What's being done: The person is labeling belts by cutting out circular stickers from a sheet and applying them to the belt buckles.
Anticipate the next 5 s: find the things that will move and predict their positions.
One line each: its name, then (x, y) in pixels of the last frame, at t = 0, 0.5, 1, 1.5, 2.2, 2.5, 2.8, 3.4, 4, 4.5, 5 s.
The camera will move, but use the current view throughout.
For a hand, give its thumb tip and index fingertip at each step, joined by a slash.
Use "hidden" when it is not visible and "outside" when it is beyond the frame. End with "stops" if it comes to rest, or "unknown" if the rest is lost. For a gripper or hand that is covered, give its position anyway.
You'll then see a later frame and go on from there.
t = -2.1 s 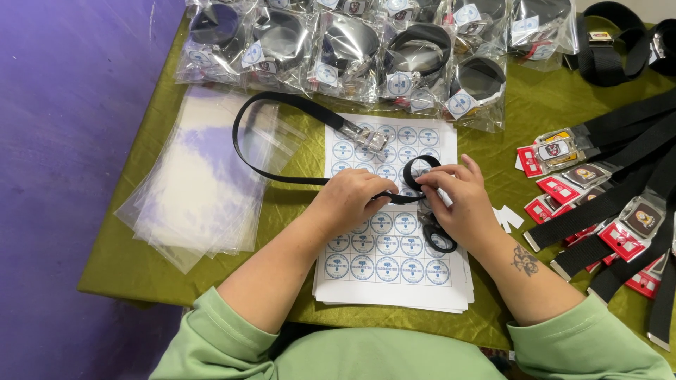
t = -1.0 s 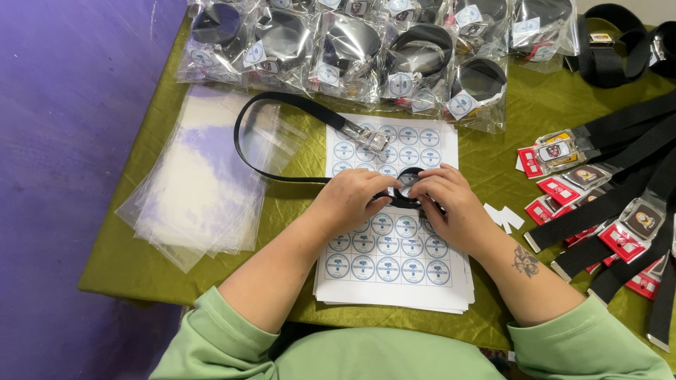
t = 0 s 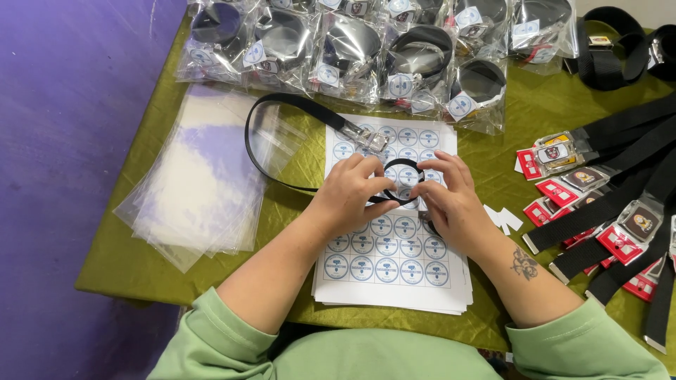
black belt with metal buckle: (354, 164) (354, 163) (354, 165) (361, 165) (363, 165) (364, 165) (367, 165) (368, 164) (370, 167) stops
right hand: (425, 194)/(415, 194) (427, 189)/(416, 189) (410, 206)/(398, 200) (432, 193)/(426, 199) (426, 197)/(418, 197) (436, 198)/(428, 201) (439, 191)/(428, 194) (417, 201)/(408, 196) (431, 194)/(421, 195) (421, 203)/(416, 200) (422, 198)/(413, 191)

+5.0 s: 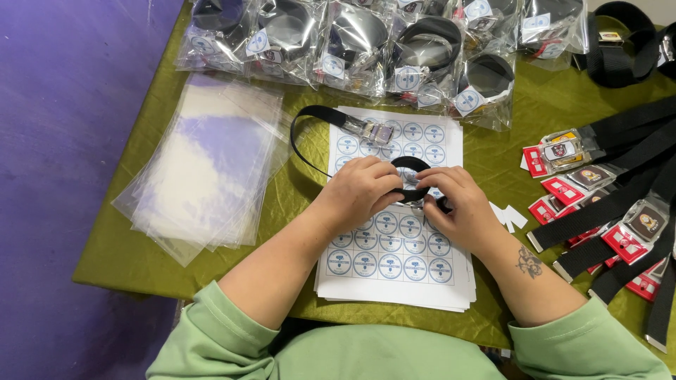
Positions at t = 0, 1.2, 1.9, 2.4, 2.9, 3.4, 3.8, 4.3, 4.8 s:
right hand: (427, 195)/(418, 187) (412, 204)/(414, 191) (409, 200)/(405, 192) (417, 196)/(407, 186) (420, 196)/(408, 190) (432, 193)/(423, 192) (417, 199)/(408, 191) (424, 199)/(418, 195) (414, 202)/(410, 195)

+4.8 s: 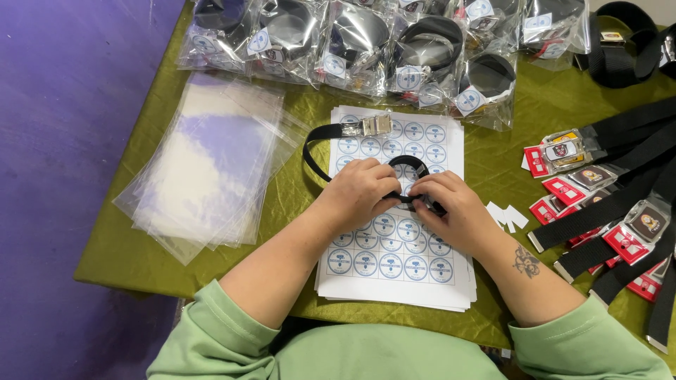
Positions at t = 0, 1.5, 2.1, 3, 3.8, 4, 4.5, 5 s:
right hand: (415, 202)/(411, 194) (428, 199)/(421, 196) (421, 201)/(416, 197) (429, 197)/(419, 193) (418, 201)/(419, 197) (421, 201)/(421, 196) (418, 201)/(415, 194) (415, 202)/(412, 193)

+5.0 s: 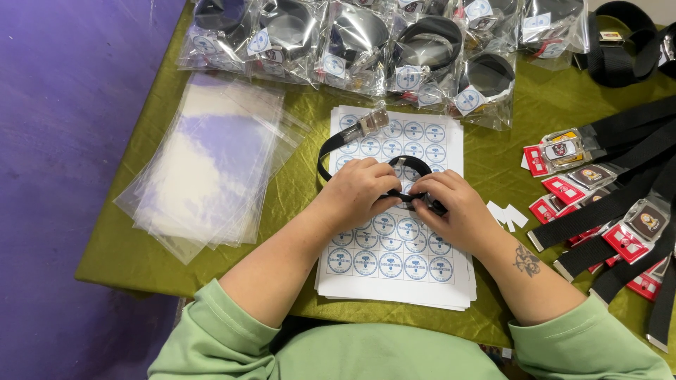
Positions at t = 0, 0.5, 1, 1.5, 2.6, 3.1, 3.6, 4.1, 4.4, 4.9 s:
black belt with metal buckle: (395, 166) (396, 166) (397, 167) (397, 168) (400, 170) (405, 181) (404, 174) (403, 171) (407, 169) (414, 165)
left hand: (397, 198)/(397, 187) (397, 198)/(397, 187) (399, 200)/(398, 187) (400, 197)/(398, 187) (402, 197)/(399, 191) (397, 176)/(393, 157) (363, 162)/(369, 139) (366, 168)/(382, 145) (379, 182)/(392, 176) (378, 172)/(394, 157)
right hand: (415, 201)/(412, 193) (412, 202)/(411, 193) (414, 201)/(417, 196) (421, 197)/(422, 192) (415, 199)/(408, 194) (437, 195)/(429, 197) (416, 204)/(414, 191) (431, 192)/(421, 188) (440, 185)/(430, 181) (430, 190)/(422, 185)

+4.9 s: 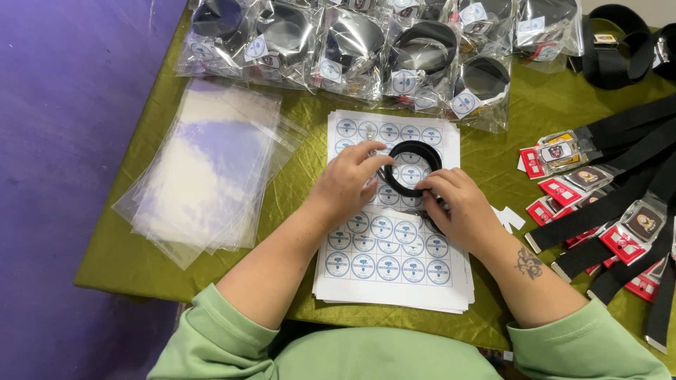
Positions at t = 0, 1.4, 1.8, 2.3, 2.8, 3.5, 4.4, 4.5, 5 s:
black belt with metal buckle: (411, 169) (420, 157) (423, 157) (426, 156) (426, 156) (429, 158) (434, 156) (433, 156) (428, 157)
clear plastic bag: (218, 165) (218, 165) (224, 167) (275, 161) (311, 156) (313, 164) (310, 153) (309, 154) (315, 154)
left hand: (375, 176)/(391, 161) (308, 135)/(280, 107) (309, 144)/(295, 121) (341, 146)/(345, 134) (379, 178)/(384, 169) (390, 200)/(376, 167) (374, 172)/(373, 173) (374, 170)/(372, 170) (384, 169)/(381, 161)
right hand: (427, 193)/(418, 188) (415, 192)/(425, 169) (428, 182)/(438, 178) (432, 180)/(444, 176) (427, 185)/(439, 178) (437, 178)/(446, 153) (441, 171)/(442, 162) (442, 171)/(443, 163) (439, 174)/(439, 167)

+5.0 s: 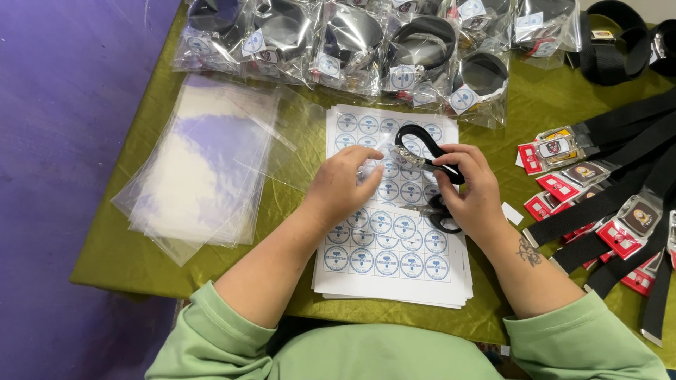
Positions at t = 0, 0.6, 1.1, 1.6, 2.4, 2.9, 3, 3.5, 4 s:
black belt with metal buckle: (427, 153) (426, 153) (426, 152) (419, 157) (415, 168) (414, 164) (414, 164) (404, 169) (414, 165)
clear plastic bag: (314, 150) (312, 148) (311, 148) (313, 145) (329, 139) (341, 143) (341, 143) (345, 168) (356, 151)
left hand: (383, 166)/(380, 158) (359, 166)/(370, 159) (354, 163)/(364, 160) (361, 165)/(371, 146) (381, 165)/(399, 136) (384, 178)/(411, 153) (384, 177)/(412, 153) (406, 191)/(433, 172) (441, 238)/(457, 209)
right hand: (438, 171)/(438, 163) (438, 171)/(436, 164) (440, 169)/(438, 163) (435, 175)/(434, 169) (430, 185)/(430, 181) (426, 180)/(426, 177) (425, 181)/(424, 178) (418, 184)/(421, 174) (429, 180)/(428, 167)

